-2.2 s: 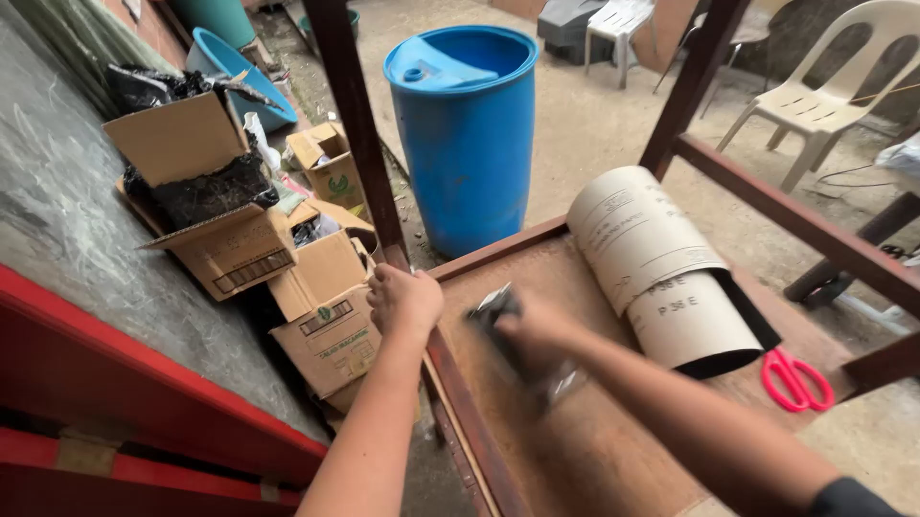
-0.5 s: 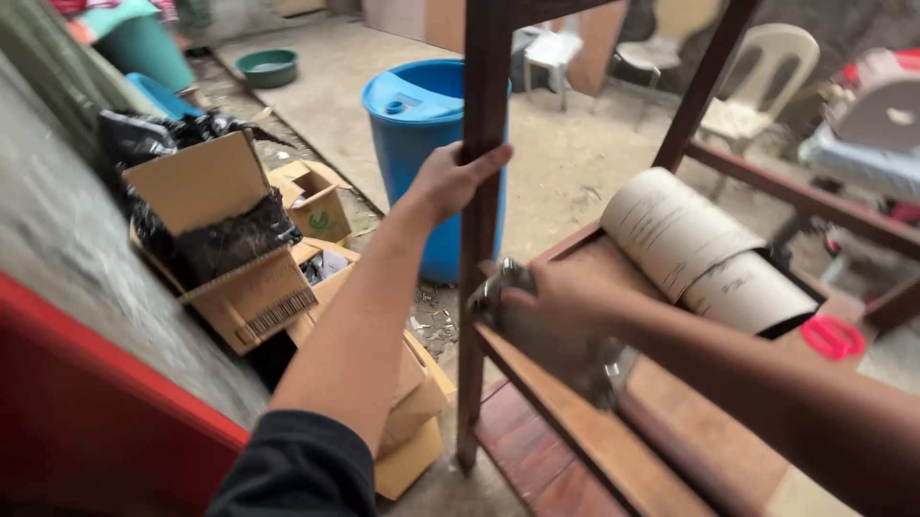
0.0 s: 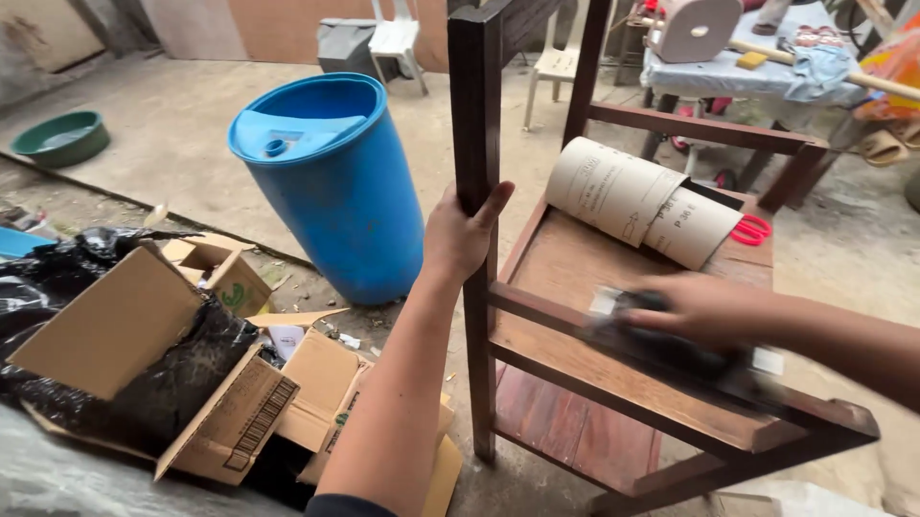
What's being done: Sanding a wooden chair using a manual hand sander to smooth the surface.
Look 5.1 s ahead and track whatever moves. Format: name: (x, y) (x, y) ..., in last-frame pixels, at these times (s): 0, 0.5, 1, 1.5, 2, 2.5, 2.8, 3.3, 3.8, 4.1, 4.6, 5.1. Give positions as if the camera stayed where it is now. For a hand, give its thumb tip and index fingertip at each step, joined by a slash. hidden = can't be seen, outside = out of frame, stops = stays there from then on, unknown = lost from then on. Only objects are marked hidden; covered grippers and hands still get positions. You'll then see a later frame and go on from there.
black hand sander: (681, 349) (608, 336) (615, 335) (717, 380) (635, 396) (531, 355) (641, 424) (623, 389) (595, 378) (569, 365) (652, 400) (766, 464)
left hand: (514, 190)/(486, 196) (516, 190)/(485, 197) (515, 191)/(488, 196) (513, 188)/(485, 191) (504, 180)/(498, 195) (434, 137)/(487, 192) (434, 142)/(491, 174) (437, 139)/(493, 181) (436, 140)/(493, 181) (436, 145)/(493, 181) (434, 138)/(489, 178) (444, 146)/(499, 185)
right hand: (628, 320)/(619, 302) (552, 320)/(567, 317) (562, 321)/(581, 315) (655, 357)/(660, 327) (612, 398)/(615, 375) (477, 378)/(509, 385) (557, 423)/(595, 433) (543, 386)/(578, 411) (520, 380)/(556, 387) (502, 376)/(530, 380) (563, 409)/(599, 419) (671, 454)/(716, 481)

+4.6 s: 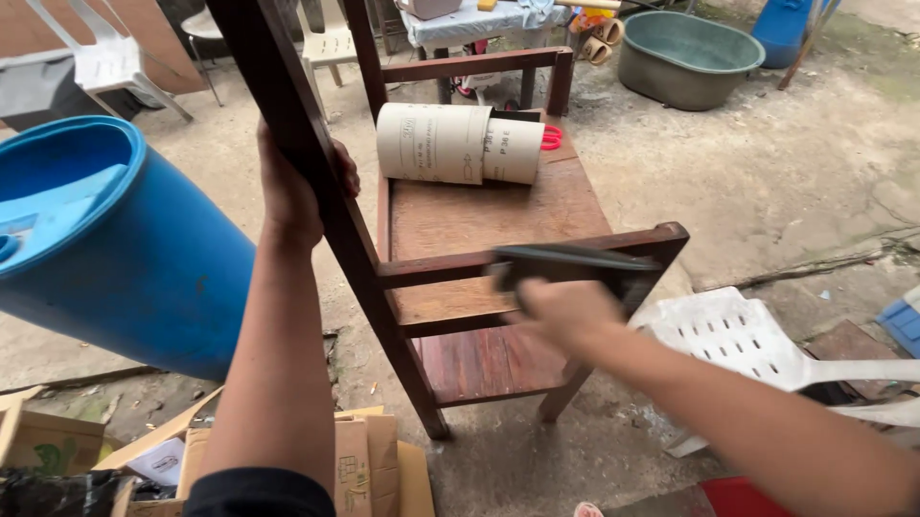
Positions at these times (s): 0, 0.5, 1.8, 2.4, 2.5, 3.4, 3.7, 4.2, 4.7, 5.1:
black hand sander: (571, 276) (661, 276) (681, 344) (653, 296) (646, 297) (647, 277) (645, 297) (651, 269) (661, 287) (662, 286)
left hand: (260, 120)/(341, 145) (275, 127)/(355, 149) (456, 178)/(459, 179) (556, 239)/(554, 240) stops
right hand: (510, 325)/(540, 315) (601, 309)/(637, 309) (669, 338)/(669, 353) (644, 312)/(640, 304) (633, 316)/(634, 308) (638, 302)/(637, 292) (633, 311)/(640, 308) (641, 295)/(644, 292) (649, 300)/(655, 296) (653, 297)/(655, 295)

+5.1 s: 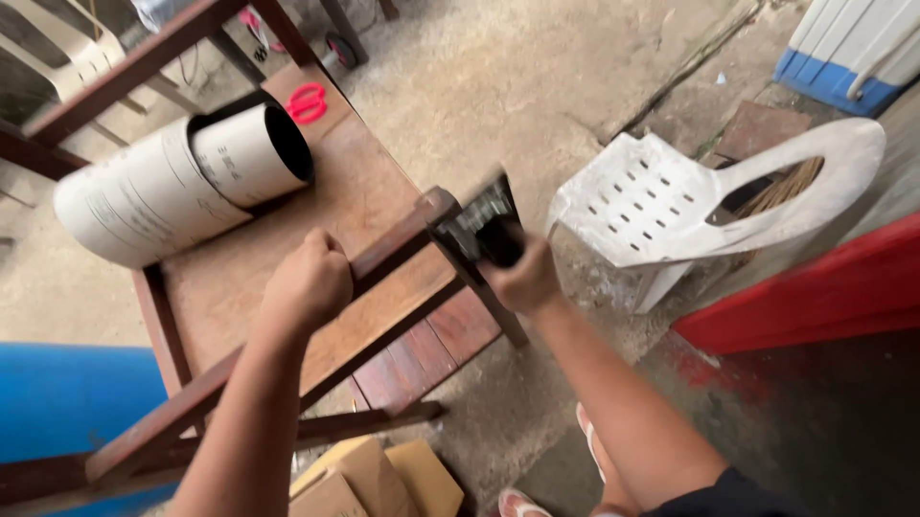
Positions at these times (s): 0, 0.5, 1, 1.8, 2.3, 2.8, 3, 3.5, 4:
black hand sander: (483, 234) (497, 275) (493, 275) (491, 262) (495, 275) (500, 287) (453, 225) (470, 256) (486, 246)
right hand: (480, 253)/(481, 250) (486, 288)/(487, 286) (485, 295)/(484, 288) (488, 283)/(490, 279) (491, 295)/(494, 297) (498, 302)/(501, 294) (455, 255)/(454, 246) (469, 271)/(472, 266) (486, 270)/(490, 266)

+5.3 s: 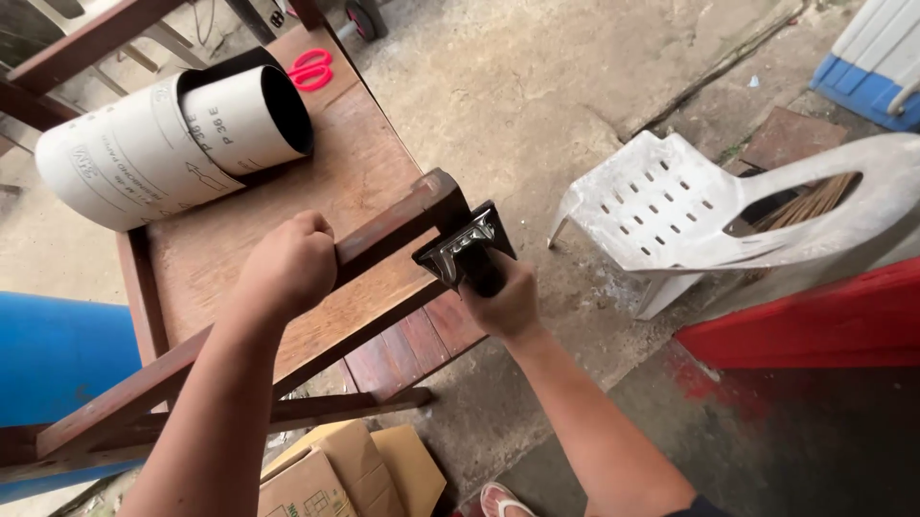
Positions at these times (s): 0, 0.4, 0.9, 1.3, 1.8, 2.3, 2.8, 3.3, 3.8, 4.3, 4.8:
black hand sander: (467, 253) (476, 245) (453, 222) (472, 264) (504, 257) (388, 260) (427, 251) (419, 283) (458, 360) (436, 348) (521, 292)
left hand: (315, 240)/(325, 247) (315, 240)/(327, 246) (315, 230)/(327, 238) (315, 236)/(327, 238) (285, 225)/(293, 222) (199, 315)/(209, 303) (188, 312)/(205, 297) (189, 311)/(200, 298) (164, 326)/(175, 315) (161, 328)/(171, 318) (156, 332)/(166, 319)
right hand: (465, 274)/(470, 268) (468, 268)/(472, 267) (443, 250)/(452, 255) (470, 290)/(468, 278) (511, 290)/(520, 266) (387, 311)/(394, 297) (408, 282)/(438, 289) (396, 306)/(405, 291) (496, 333)/(465, 311) (462, 334)/(445, 317) (472, 340)/(491, 329)

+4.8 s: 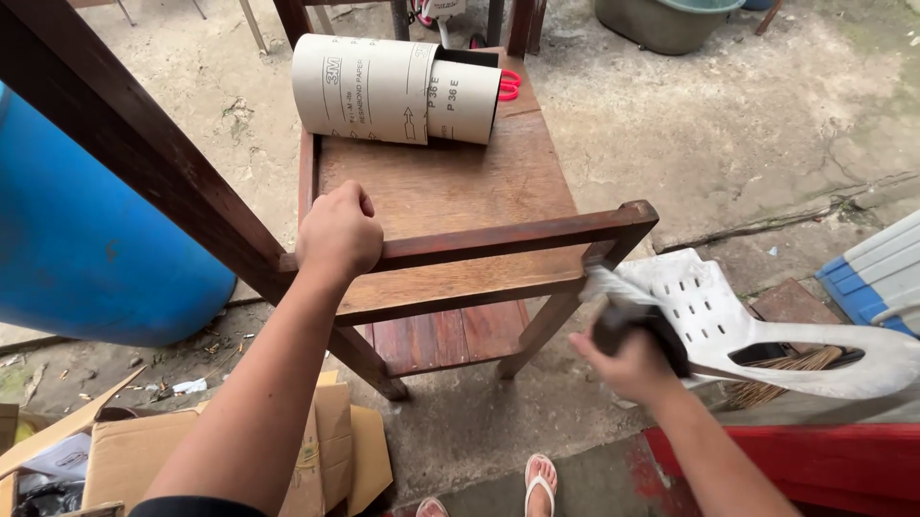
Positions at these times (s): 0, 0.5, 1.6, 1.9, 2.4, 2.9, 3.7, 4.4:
black hand sander: (632, 319) (638, 289) (571, 317) (580, 241) (568, 283) (579, 292) (589, 278) (591, 287)
left hand: (360, 219)/(367, 214) (362, 221)/(370, 217) (471, 206)/(457, 211) (512, 201)/(503, 226) (558, 280)/(561, 270) (586, 188)/(556, 202) (571, 210)/(529, 224) (574, 195)/(537, 217)
right hand: (576, 340)/(587, 340) (575, 287)/(577, 273) (525, 298)/(534, 323) (541, 254)/(549, 271) (543, 291)/(551, 277) (534, 298)/(564, 278) (515, 264)/(542, 268) (529, 268)/(547, 266)

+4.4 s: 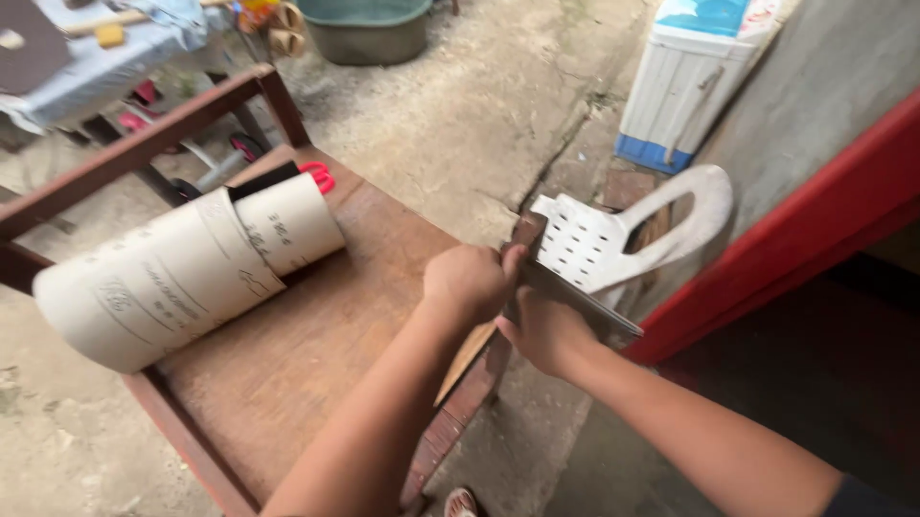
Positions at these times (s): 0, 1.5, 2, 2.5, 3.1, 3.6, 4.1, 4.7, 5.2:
black hand sander: (569, 299) (562, 319) (536, 297) (579, 313) (550, 280) (579, 325) (710, 344) (558, 300) (569, 303)
right hand: (509, 322)/(519, 307) (497, 335)/(520, 324) (485, 320)/(485, 314) (501, 329)/(518, 306) (494, 315)/(497, 293) (509, 331)/(514, 267) (630, 340)/(666, 346) (485, 312)/(508, 303) (493, 328)/(528, 328)

